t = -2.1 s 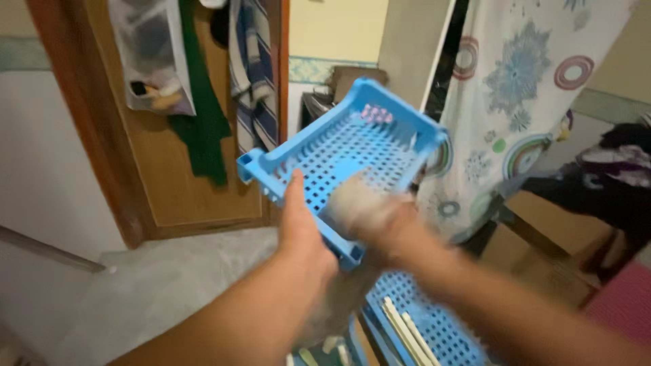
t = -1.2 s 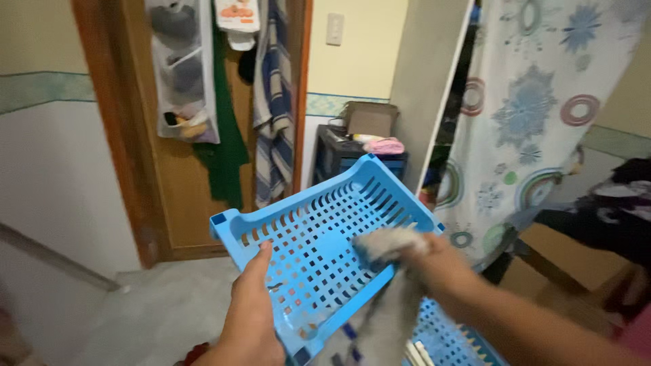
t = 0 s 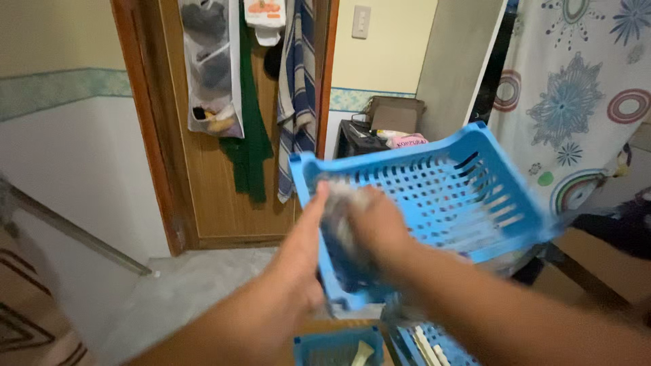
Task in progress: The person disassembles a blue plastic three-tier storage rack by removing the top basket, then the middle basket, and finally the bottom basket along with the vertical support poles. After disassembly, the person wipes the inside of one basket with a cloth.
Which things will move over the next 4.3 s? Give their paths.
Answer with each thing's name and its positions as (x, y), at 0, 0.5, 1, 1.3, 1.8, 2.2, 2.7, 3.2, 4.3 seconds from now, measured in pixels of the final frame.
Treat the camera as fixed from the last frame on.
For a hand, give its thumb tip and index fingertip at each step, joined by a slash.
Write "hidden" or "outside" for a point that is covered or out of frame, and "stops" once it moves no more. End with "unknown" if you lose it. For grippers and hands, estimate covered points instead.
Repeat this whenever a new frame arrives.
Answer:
blue perforated plastic basket: (427, 211) (421, 185) (446, 237) (418, 230) (441, 257) (431, 272) (430, 243) (416, 231) (406, 211)
grey cleaning cloth: (348, 229) (343, 238) (388, 257) (399, 246) (418, 240) (399, 240) (381, 236) (344, 220) (333, 272)
left hand: (323, 188)/(366, 215) (310, 165)/(346, 197) (339, 171)/(364, 188) (378, 174)/(384, 173) (397, 248)/(398, 193) (384, 264)/(379, 208) (366, 259)/(360, 174) (331, 253)/(330, 164) (292, 200)/(302, 186)
right hand: (349, 210)/(343, 205) (341, 233)/(327, 221) (351, 182)/(338, 160) (370, 169)/(353, 166) (386, 143)/(377, 147) (374, 161)/(380, 147) (395, 186)/(393, 177) (351, 239)/(345, 221) (330, 265)/(309, 257)

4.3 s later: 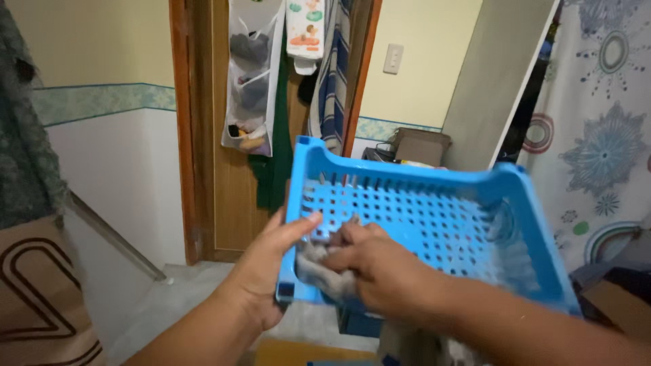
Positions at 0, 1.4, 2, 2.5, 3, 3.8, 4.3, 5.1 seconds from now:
blue perforated plastic basket: (422, 232) (438, 256) (422, 254) (436, 250) (387, 253) (348, 191) (342, 186) (405, 195)
grey cleaning cloth: (351, 290) (367, 261) (388, 271) (380, 287) (331, 243) (334, 303) (380, 259) (378, 278)
left hand: (317, 218)/(325, 206) (333, 190)/(350, 214) (310, 191)/(339, 213) (309, 194)/(333, 213) (307, 211)/(325, 228) (284, 192)/(281, 195) (263, 196)/(288, 197) (300, 201)/(325, 214)
right hand: (348, 283)/(328, 274) (332, 233)/(325, 225) (357, 241)/(342, 242) (328, 239)/(318, 239) (328, 243)/(316, 223) (358, 282)/(335, 256) (368, 182)/(355, 185) (315, 213)/(310, 199)

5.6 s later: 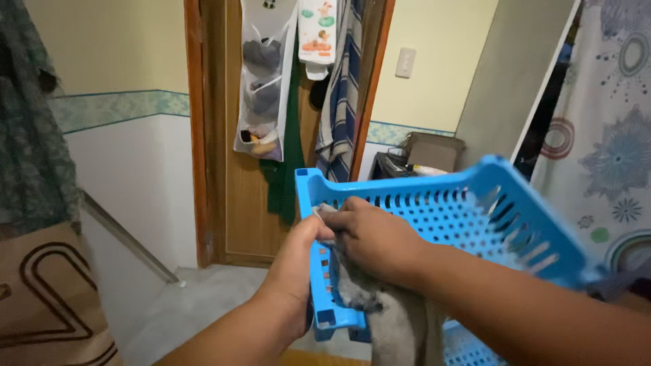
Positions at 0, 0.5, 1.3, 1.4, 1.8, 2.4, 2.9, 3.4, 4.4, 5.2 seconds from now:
blue perforated plastic basket: (432, 239) (462, 225) (403, 244) (418, 256) (411, 261) (393, 269) (370, 234) (355, 186) (325, 165) (290, 200)
grey cleaning cloth: (381, 295) (374, 287) (405, 285) (408, 291) (380, 282) (426, 291) (374, 300) (359, 278) (376, 320) (395, 311)
left hand: (321, 224)/(334, 237) (331, 231)/(356, 246) (315, 232)/(333, 237) (330, 236)/(342, 230) (324, 239)/(328, 200) (307, 248)/(312, 211) (301, 193)/(313, 207) (328, 205)/(351, 213) (284, 186)/(317, 188) (322, 236)/(325, 234)
right hand: (339, 235)/(319, 221) (327, 213)/(311, 209) (417, 231)/(420, 223) (398, 228)/(402, 224) (394, 259)/(381, 233) (419, 245)/(426, 238) (379, 329)/(368, 271) (340, 286)/(334, 230) (370, 285)/(366, 263) (399, 269)/(380, 238)

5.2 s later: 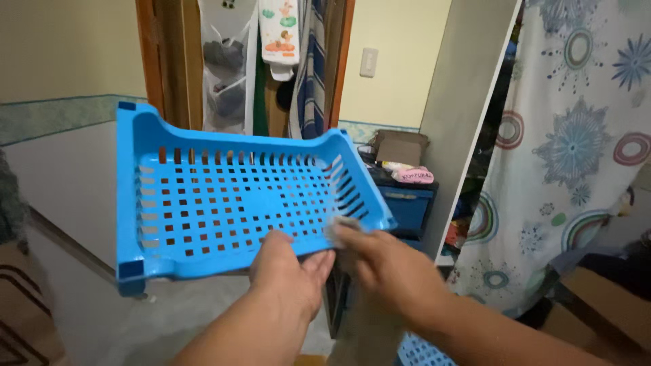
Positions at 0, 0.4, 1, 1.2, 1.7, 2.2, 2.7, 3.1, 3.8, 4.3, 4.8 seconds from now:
blue perforated plastic basket: (249, 198) (234, 191) (199, 132) (218, 141) (238, 158) (217, 136) (243, 115) (321, 125) (342, 165) (349, 171) (329, 160)
grey cleaning cloth: (358, 300) (360, 289) (359, 265) (356, 277) (362, 278) (351, 288) (360, 271) (349, 299) (346, 298) (352, 309) (354, 286)
left hand: (283, 232)/(289, 230) (278, 224)/(277, 217) (297, 192)/(301, 188) (290, 190)/(295, 190) (294, 207)/(302, 199) (288, 204)/(297, 196) (293, 188)/(302, 192) (296, 171)/(314, 202) (284, 181)/(323, 223) (277, 188)/(311, 227) (272, 188)/(317, 218)
right hand: (360, 258)/(341, 229) (356, 243)/(345, 215) (358, 197)/(361, 183) (367, 206)/(360, 190) (345, 223)/(335, 210) (340, 222)/(333, 206) (350, 192)/(346, 179) (332, 246)/(324, 237) (332, 235)/(327, 239) (333, 264)/(319, 267) (339, 221)/(330, 223)

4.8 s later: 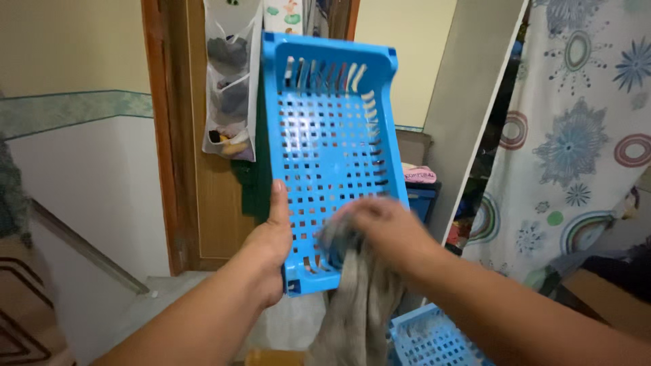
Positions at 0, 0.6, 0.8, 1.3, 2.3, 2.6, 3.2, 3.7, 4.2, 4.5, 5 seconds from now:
blue perforated plastic basket: (334, 163) (332, 154) (325, 163) (346, 173) (327, 148) (332, 134) (338, 127) (320, 113) (367, 135) (360, 133) (364, 138)
grey cleaning cloth: (356, 290) (362, 301) (390, 300) (398, 305) (374, 307) (371, 287) (411, 291) (368, 295) (379, 284) (346, 282) (351, 279)
left hand: (277, 189)/(319, 220) (277, 183)/(317, 215) (281, 182)/(317, 209) (301, 190)/(326, 209) (288, 155)/(327, 164) (284, 150)/(309, 171) (288, 134)/(314, 155) (327, 182)/(325, 185) (322, 186)/(318, 184) (310, 189)/(319, 183) (313, 191)/(321, 185)
right hand: (343, 224)/(334, 226) (339, 267)/(320, 257) (374, 251)/(366, 244) (369, 268)/(373, 247) (363, 252)/(330, 244) (347, 221)/(337, 216) (410, 213)/(394, 225) (381, 200)/(362, 233) (350, 228)/(340, 219) (353, 215)/(335, 224) (350, 229)/(336, 231)

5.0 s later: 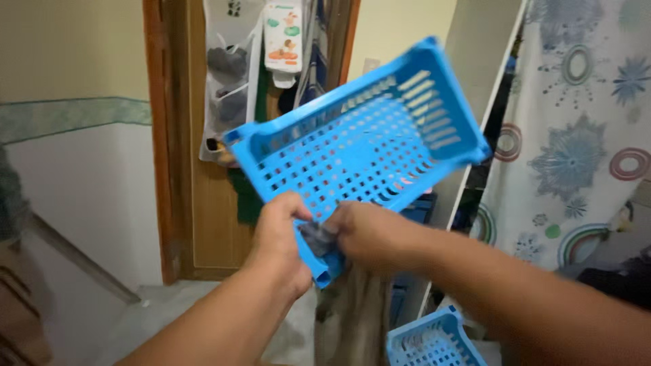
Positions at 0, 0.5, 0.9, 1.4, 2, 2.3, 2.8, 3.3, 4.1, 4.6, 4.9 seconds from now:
blue perforated plastic basket: (358, 153) (367, 154) (345, 147) (320, 141) (314, 164) (316, 171) (327, 178) (320, 171) (360, 190) (379, 221) (375, 212)
grey cleaning cloth: (348, 290) (337, 296) (339, 297) (386, 259) (379, 257) (392, 272) (350, 287) (345, 273) (328, 278) (369, 266) (326, 248)
left hand: (309, 203)/(317, 198) (310, 198)/(318, 189) (284, 175)/(309, 180) (254, 164)/(290, 155) (243, 183)/(281, 185) (243, 179)/(276, 185) (271, 189)/(298, 195) (272, 192)/(292, 197) (289, 201)/(310, 210) (310, 231)/(318, 241) (314, 231)/(308, 236)
right hand: (346, 240)/(332, 242) (339, 237)/(324, 242) (333, 236)/(327, 235) (392, 173)/(371, 158) (395, 198)/(376, 157) (397, 208)/(380, 175) (342, 233)/(341, 218) (343, 207)/(326, 185) (320, 211)/(302, 185) (321, 180)/(316, 142) (306, 157)/(300, 139)

